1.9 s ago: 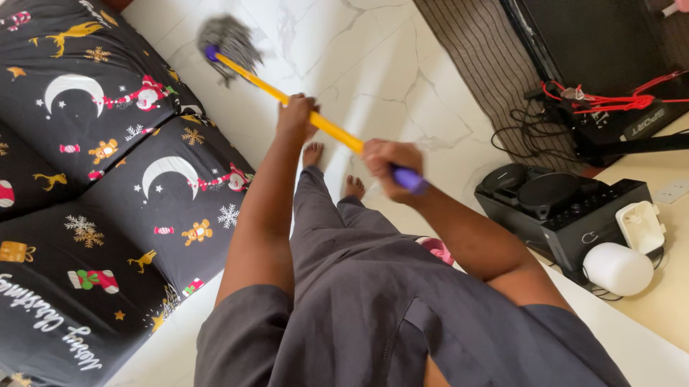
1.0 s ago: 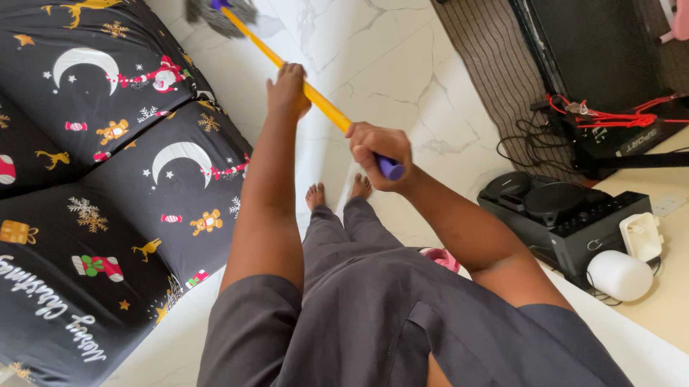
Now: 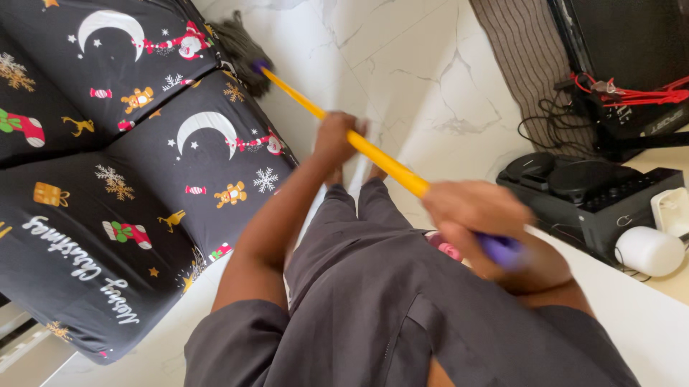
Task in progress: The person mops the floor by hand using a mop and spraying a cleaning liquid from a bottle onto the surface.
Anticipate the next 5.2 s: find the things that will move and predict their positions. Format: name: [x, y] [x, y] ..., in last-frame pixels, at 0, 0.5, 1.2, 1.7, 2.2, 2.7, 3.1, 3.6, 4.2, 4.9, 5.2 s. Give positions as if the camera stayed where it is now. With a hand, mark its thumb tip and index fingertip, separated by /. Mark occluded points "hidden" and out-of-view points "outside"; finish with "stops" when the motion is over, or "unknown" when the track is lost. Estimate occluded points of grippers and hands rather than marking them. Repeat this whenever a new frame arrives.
string mop with yellow handle: [317, 111] [293, 61] [427, 118] [380, 69] [539, 125] [559, 103] [585, 108] [599, 137] [627, 152] [608, 217] [575, 296]
left hand: [362, 129]/[352, 135] [327, 78]/[316, 87] [455, 159]/[438, 163] [386, 96]/[375, 104] [540, 164]/[520, 165] [529, 142]/[510, 140] [546, 155]/[529, 153] [527, 189]/[520, 186] [541, 179]/[530, 174] [527, 219]/[523, 208] [492, 299]/[483, 285]
right hand: [445, 221]/[438, 214] [355, 167]/[357, 172] [597, 291]/[595, 284] [503, 168]/[520, 181] outside outside outside outside outside [604, 274]/[600, 291] outside

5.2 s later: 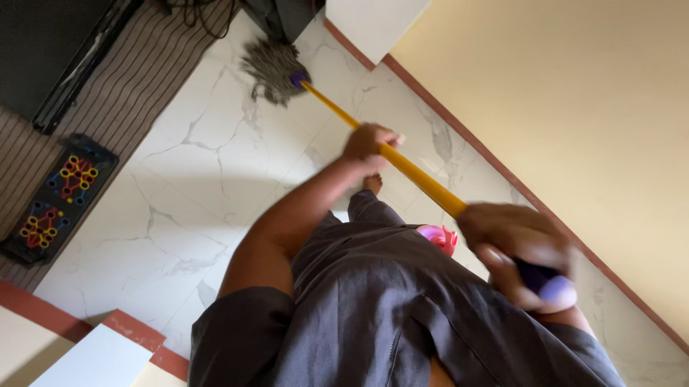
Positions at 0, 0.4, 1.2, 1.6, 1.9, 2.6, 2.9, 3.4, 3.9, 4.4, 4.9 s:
string mop with yellow handle: [352, 123] [402, 102] [438, 60] [412, 62] [384, 95] [449, 131] [420, 168] [387, 195] [371, 270] [375, 302] [337, 345]
left hand: [400, 140]/[386, 150] [425, 123]/[410, 138] [456, 96]/[440, 109] [443, 96]/[429, 107] [425, 112]/[416, 117] [476, 98]/[471, 108] [439, 133]/[435, 134] [406, 143]/[397, 157] [384, 201]/[385, 208] [388, 212]/[388, 226] [339, 269]/[343, 273]
right hand: [478, 247]/[491, 260] [565, 220]/[572, 225] [647, 163]/[632, 167] [616, 112]/[607, 147] [641, 108]/[654, 115] outside outside [592, 159]/[596, 155] [525, 244]/[533, 245] [537, 347]/[558, 358] [441, 371]/[430, 381]

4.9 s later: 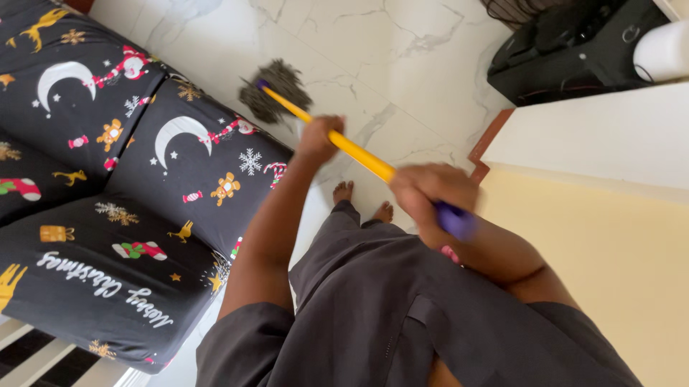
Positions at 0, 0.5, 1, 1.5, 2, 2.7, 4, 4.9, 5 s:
string mop with yellow handle: [305, 116] [335, 120] outside outside outside outside [357, 27] [328, 88] [310, 77]
left hand: [344, 127]/[337, 134] [396, 134]/[392, 135] [303, 31]/[286, 18] outside/[333, 13] outside outside [412, 97]/[397, 91] [397, 115]/[388, 120] [381, 108]/[372, 114]
right hand: [401, 208]/[398, 194] [507, 203]/[504, 214] [329, 46]/[329, 44] outside outside outside [526, 57]/[538, 82] [564, 148]/[552, 128] [494, 138]/[501, 131]

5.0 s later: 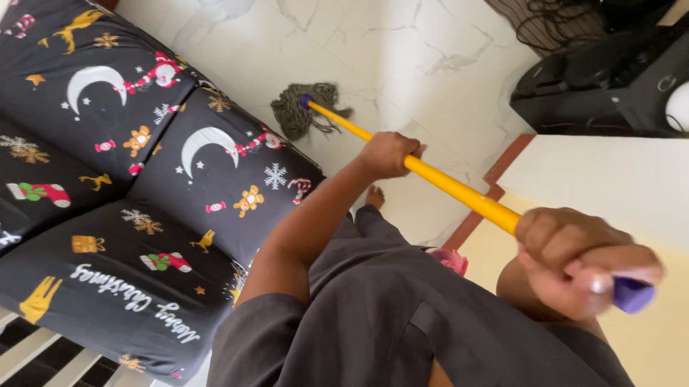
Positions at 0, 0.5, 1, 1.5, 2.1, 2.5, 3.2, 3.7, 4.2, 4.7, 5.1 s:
string mop with yellow handle: [365, 135] [225, 57] [334, 165] [350, 190] [451, 253] [484, 295] [500, 331] outside outside outside outside
left hand: [419, 153]/[410, 158] [268, 101]/[260, 76] [390, 177]/[378, 181] [376, 190]/[367, 185] [455, 238]/[444, 239] [465, 285]/[451, 277] [468, 319]/[456, 308] [466, 367]/[449, 360] outside [465, 358]/[470, 354] outside
right hand: [579, 264]/[586, 257] [299, 123]/[311, 133] [514, 300]/[517, 301] [481, 306]/[487, 319] outside outside outside outside outside outside outside

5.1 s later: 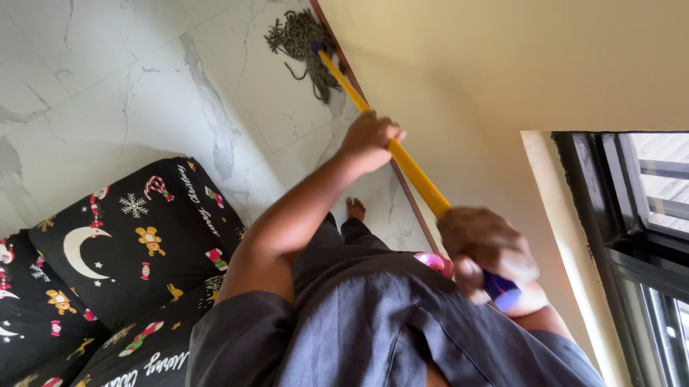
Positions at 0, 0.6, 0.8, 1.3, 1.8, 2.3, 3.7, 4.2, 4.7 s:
string mop with yellow handle: [362, 105] [345, 188] [323, 187] [313, 226] [230, 194] [229, 263] [220, 276] [149, 188] [175, 252]
left hand: [399, 136]/[390, 141] [405, 184]/[385, 200] [383, 173]/[368, 187] [363, 198]/[353, 207] [275, 166]/[269, 162] [298, 228]/[283, 232] [305, 200]/[295, 216] [220, 151]/[206, 147] [242, 171]/[239, 178]
right hand: [460, 255]/[466, 261] [510, 352]/[518, 342] [480, 325]/[488, 314] [427, 365]/[448, 367] [291, 310]/[302, 310] [321, 373]/[338, 376] outside [224, 276]/[239, 264] [263, 357]/[282, 320]

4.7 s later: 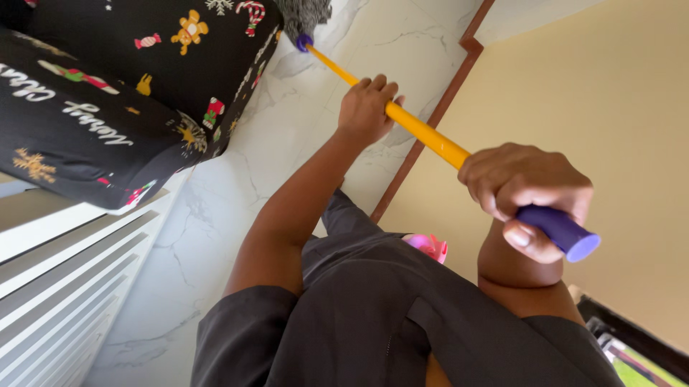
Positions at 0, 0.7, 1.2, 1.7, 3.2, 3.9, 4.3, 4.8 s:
string mop with yellow handle: [351, 80] [217, 295] [245, 321] [223, 343] outside outside outside outside
left hand: [401, 98]/[391, 97] [289, 255]/[281, 260] [302, 291]/[287, 288] [278, 317]/[265, 315] [256, 363]/[246, 356] outside [286, 366]/[306, 356] outside
right hand: [508, 229]/[518, 222] outside outside outside outside outside outside outside

